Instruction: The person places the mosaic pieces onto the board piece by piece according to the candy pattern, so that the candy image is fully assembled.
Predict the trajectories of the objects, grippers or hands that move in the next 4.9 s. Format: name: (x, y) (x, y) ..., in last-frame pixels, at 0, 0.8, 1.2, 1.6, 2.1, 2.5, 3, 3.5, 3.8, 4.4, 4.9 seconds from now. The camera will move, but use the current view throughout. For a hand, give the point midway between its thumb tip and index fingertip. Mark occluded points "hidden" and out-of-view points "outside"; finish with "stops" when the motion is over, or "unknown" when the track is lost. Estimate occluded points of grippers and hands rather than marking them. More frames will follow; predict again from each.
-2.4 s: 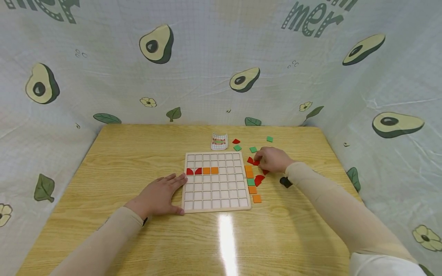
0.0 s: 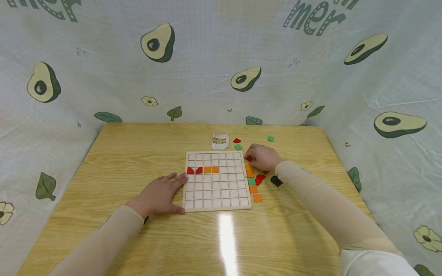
red quarter-circle tile: (249, 159) (250, 159) (250, 158) (240, 158) (223, 169) stops
right hand: (249, 160) (251, 161) (250, 160) (240, 160) (223, 171) (221, 171) (236, 163) (264, 163) (260, 163) stops

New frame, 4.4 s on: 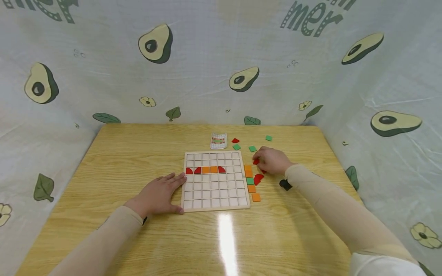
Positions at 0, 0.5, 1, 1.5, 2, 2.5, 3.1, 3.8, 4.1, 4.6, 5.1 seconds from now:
red quarter-circle tile: (256, 161) (257, 161) (236, 165) (230, 169) stops
right hand: (258, 163) (259, 164) (237, 168) (230, 172) (231, 171) (240, 167) (261, 166) (251, 165) stops

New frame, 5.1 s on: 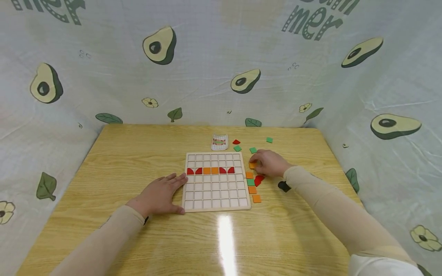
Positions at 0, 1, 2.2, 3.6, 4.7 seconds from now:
orange square tile: (253, 165) (197, 175) (190, 178) stops
right hand: (254, 166) (196, 177) (199, 175) (255, 152) (256, 156)

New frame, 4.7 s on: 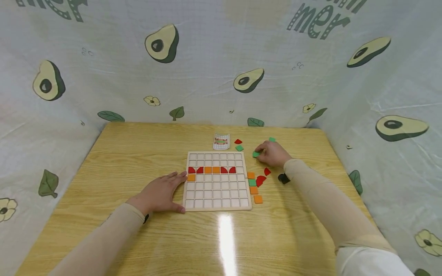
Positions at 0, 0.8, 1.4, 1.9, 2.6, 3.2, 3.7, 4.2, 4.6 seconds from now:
green square tile: (256, 154) (229, 163) (201, 177) stops
right hand: (259, 156) (229, 165) (201, 179) (199, 179) (238, 158) (276, 141) (277, 138) (274, 140) (274, 143)

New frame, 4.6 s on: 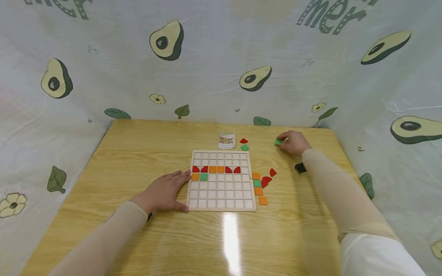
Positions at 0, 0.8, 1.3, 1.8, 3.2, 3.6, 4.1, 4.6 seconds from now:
green square tile: (278, 142) (248, 160) (216, 176) (212, 177) stops
right hand: (281, 143) (248, 162) (216, 177) (211, 179) (254, 147) (249, 147) (248, 147) (252, 149)

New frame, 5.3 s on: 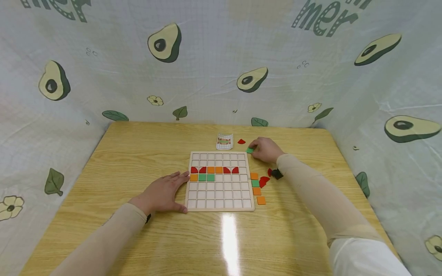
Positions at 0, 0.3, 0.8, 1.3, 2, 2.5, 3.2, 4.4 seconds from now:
green square tile: (250, 151) (255, 152) (247, 160) (222, 177) stops
right hand: (253, 151) (258, 153) (248, 162) (224, 178) (226, 177) (254, 177) (255, 180) (258, 180)

